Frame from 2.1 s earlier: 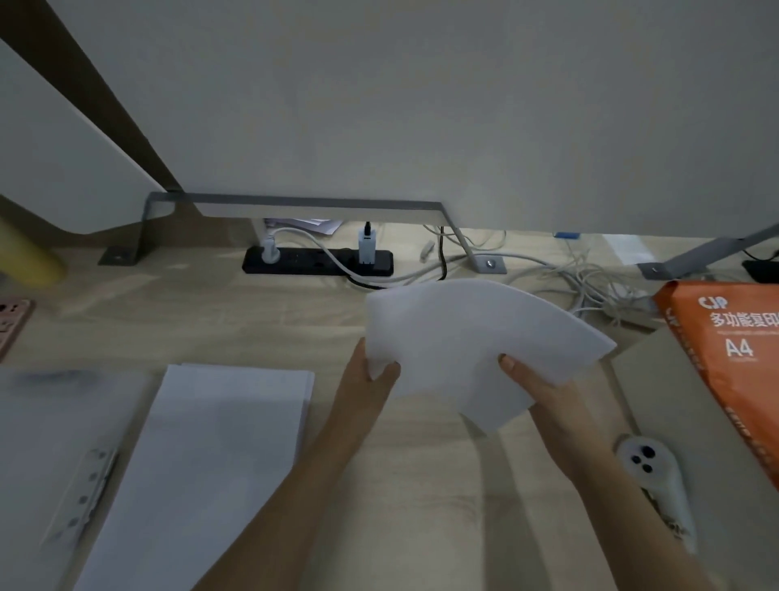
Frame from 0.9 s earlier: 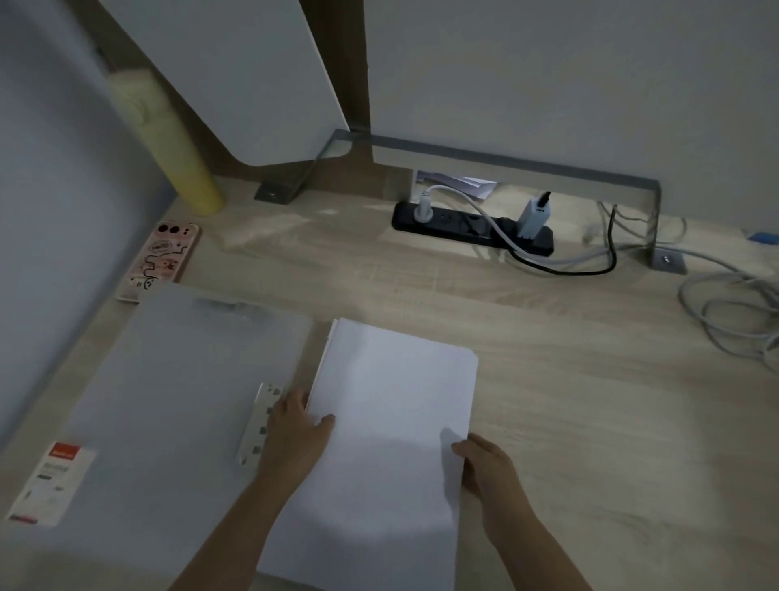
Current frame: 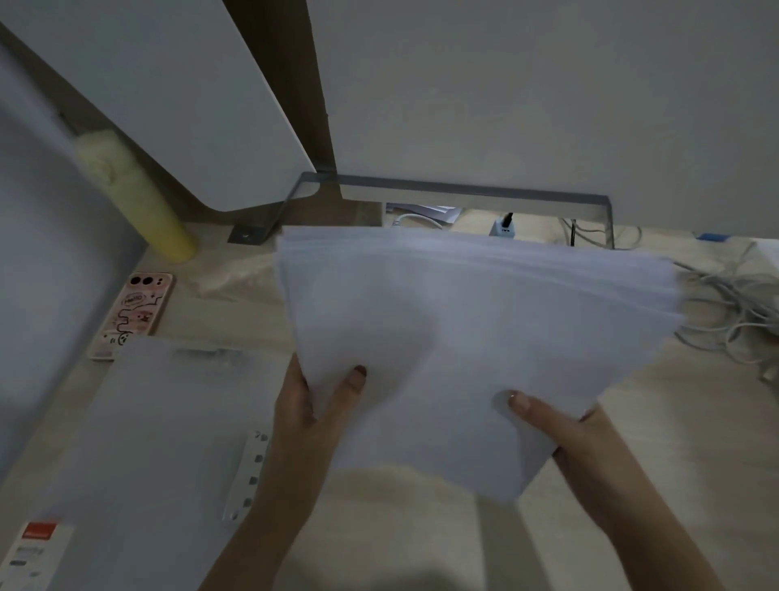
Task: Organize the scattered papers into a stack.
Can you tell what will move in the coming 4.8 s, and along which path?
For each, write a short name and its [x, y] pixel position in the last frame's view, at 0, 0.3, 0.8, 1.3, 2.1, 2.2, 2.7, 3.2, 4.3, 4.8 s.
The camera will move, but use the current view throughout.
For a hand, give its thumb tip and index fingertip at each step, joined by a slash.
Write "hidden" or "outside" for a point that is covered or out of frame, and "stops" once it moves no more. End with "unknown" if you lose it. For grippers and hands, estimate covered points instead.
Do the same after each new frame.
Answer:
thick stack of white paper: [463, 353] [493, 382] [505, 373] [508, 380] [525, 371] [525, 386] [523, 398] [564, 403] [499, 390] [490, 379]
left hand: [363, 380]/[345, 340] [399, 401]/[387, 359] [414, 381]/[403, 382] [382, 336]/[402, 331] [458, 388]/[435, 349] [446, 372]/[441, 347] [416, 307]/[447, 293] [572, 352]/[532, 354] [386, 379]/[385, 376] [381, 369]/[369, 374]
right hand: [529, 429]/[496, 370] [537, 420]/[532, 365] [569, 414]/[543, 374] [591, 402]/[564, 377] [603, 399]/[579, 366] [591, 393]/[579, 382] [558, 421]/[563, 413] [524, 446]/[523, 429] [591, 407]/[577, 384] [595, 397]/[570, 376]

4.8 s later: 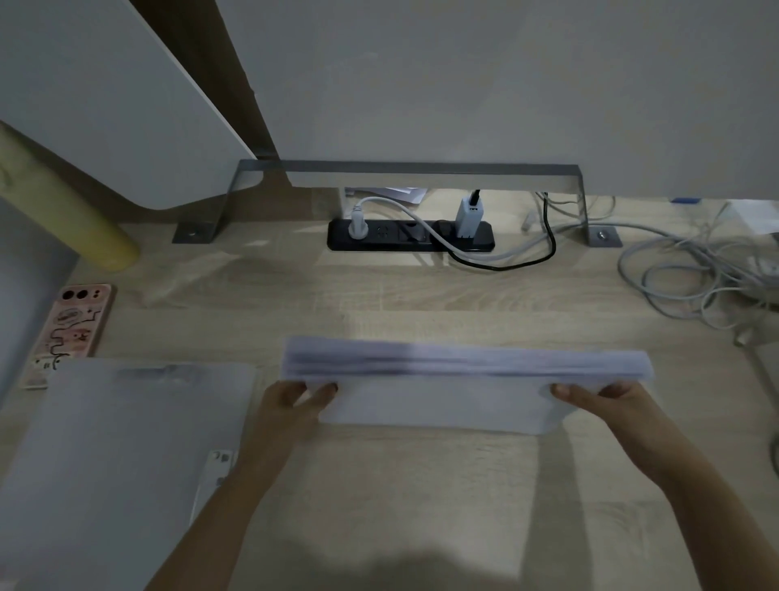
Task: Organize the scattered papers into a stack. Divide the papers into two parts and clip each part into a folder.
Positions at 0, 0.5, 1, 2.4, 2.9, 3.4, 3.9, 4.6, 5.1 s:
thick stack of white paper: [456, 385] [447, 416] [463, 350] [632, 459] [711, 482] [711, 481] [679, 457] stops
translucent folder with metal clips: [119, 473] [119, 473] [119, 473] [119, 473] [119, 473] [119, 473] [119, 473] [119, 473] [244, 469]
left hand: [341, 379]/[327, 387] [274, 374]/[328, 383] [375, 374]/[367, 322] [570, 443]/[554, 435] [622, 436]/[624, 458] [626, 433]/[631, 451] [559, 451]/[571, 445] [59, 537]/outside [144, 533]/[69, 521]
right hand: [567, 400]/[542, 371] [545, 416]/[525, 403] [567, 454]/[542, 411] [696, 464]/[683, 466] [768, 476]/[776, 474] [761, 477]/outside [720, 456]/[729, 414] [276, 517]/[273, 489] [283, 499]/[289, 471]

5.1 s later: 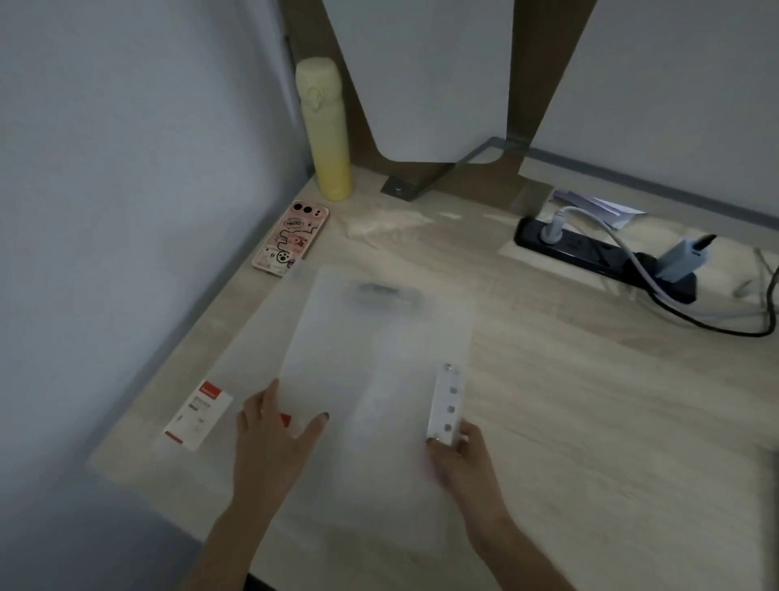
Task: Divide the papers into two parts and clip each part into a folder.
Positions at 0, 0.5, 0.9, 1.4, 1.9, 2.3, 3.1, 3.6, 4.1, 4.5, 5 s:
translucent folder with metal clips: [365, 402] [579, 478] [656, 510] [568, 467] [520, 440] [522, 436] [524, 434] [523, 441] stops
left hand: [324, 412]/[273, 376] [509, 488]/[490, 421] [586, 499]/[555, 447] [505, 366]/[522, 366] [346, 388]/[363, 391] [352, 381]/[358, 392] [375, 331]/[384, 343] [480, 370]/[472, 330] [565, 410]/[542, 373] stops
right hand: [433, 442]/[441, 421] [655, 537]/[654, 513] outside/[774, 525] [516, 452]/[511, 403] [525, 464]/[529, 409] [522, 462]/[524, 410] [527, 462]/[525, 462] [559, 464]/[571, 419] [617, 396]/[617, 346] [625, 396]/[622, 354] [729, 445]/[720, 425]

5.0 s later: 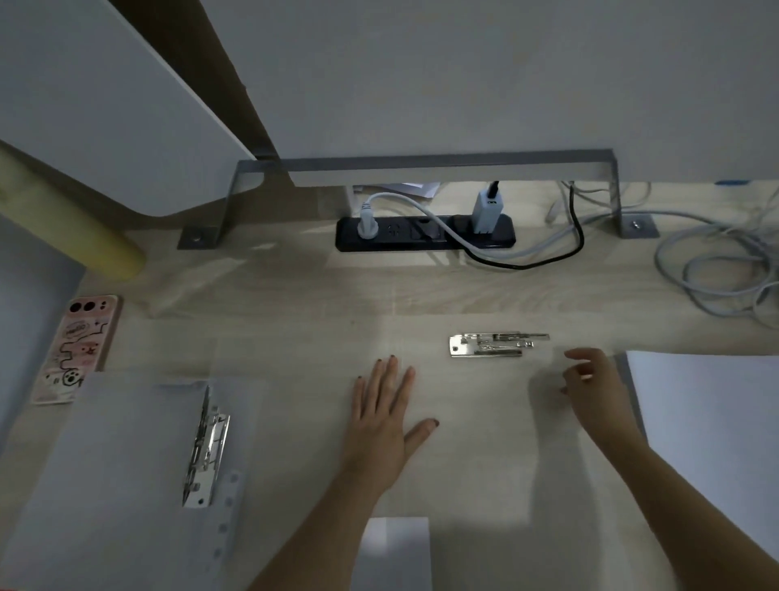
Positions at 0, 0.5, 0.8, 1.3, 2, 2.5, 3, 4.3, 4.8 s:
thick stack of white paper: [712, 445] [712, 445] [712, 445] outside outside outside outside [758, 498] [744, 474]
left hand: [429, 410]/[402, 374] [549, 437]/[526, 409] [692, 475]/[682, 474] [691, 477]/[709, 478] [741, 498]/[733, 461] [732, 496]/[723, 458] [727, 498]/[705, 458] [720, 497]/[670, 439] [698, 489]/[674, 452]
right hand: [573, 372]/[563, 354] [703, 469]/[680, 448] [710, 478]/[682, 450] [713, 475]/[689, 453] [736, 469]/[704, 458] [734, 469]/[707, 457] [736, 471]/[720, 486] [746, 478]/[716, 468] [746, 480]/[712, 469]

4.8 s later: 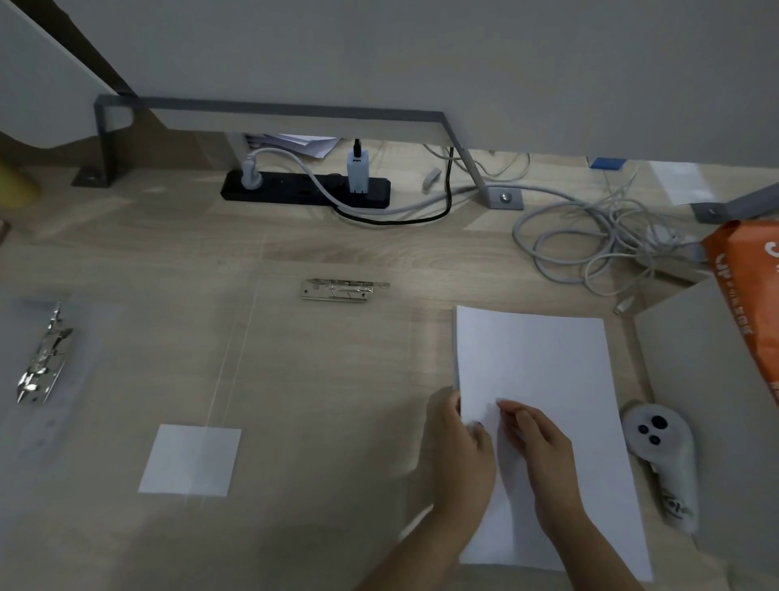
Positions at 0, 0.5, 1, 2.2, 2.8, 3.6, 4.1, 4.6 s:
thin sheaf of white paper: [542, 436] [533, 430] [337, 422] [311, 397] stops
left hand: [474, 417]/[467, 387] [457, 399]/[462, 397] [262, 408]/[263, 388] [237, 367]/[236, 375] [259, 381]/[279, 334] [288, 370]/[283, 333] stops
right hand: [520, 414]/[497, 404] [554, 404]/[545, 387] [414, 383]/[408, 400] [392, 368]/[394, 371] [390, 362]/[392, 356] [335, 291]/[334, 255] [310, 305]/[304, 262] [317, 317]/[314, 266]

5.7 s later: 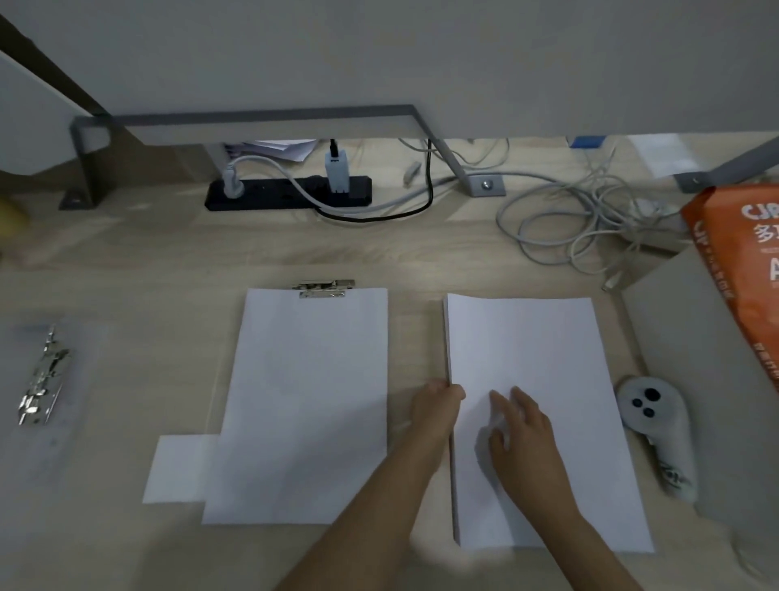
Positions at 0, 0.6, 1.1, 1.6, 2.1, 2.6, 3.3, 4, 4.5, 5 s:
thick stack of white paper: [542, 417] [561, 422] [561, 424] [533, 410] [533, 410] [533, 410] hidden hidden hidden hidden
thin sheaf of white paper: hidden hidden hidden [540, 420] [543, 419] [414, 380] [144, 404] [145, 382] [153, 386] [150, 392]
left hand: [463, 394]/[471, 404] [501, 416]/[503, 388] [497, 417]/[494, 392] [461, 406]/[451, 377] [472, 414]/[482, 422] [337, 376]/[349, 357] outside outside/[39, 356] outside/[17, 376] [2, 381]/[26, 405]
right hand: [492, 425]/[494, 391] [501, 402]/[493, 388] [503, 403]/[496, 386] [509, 408]/[501, 431] [506, 413]/[493, 403] [480, 370]/[469, 361] [186, 381]/[183, 366] [184, 373]/[178, 367] [187, 378]/[192, 363] [187, 379]/[191, 366]

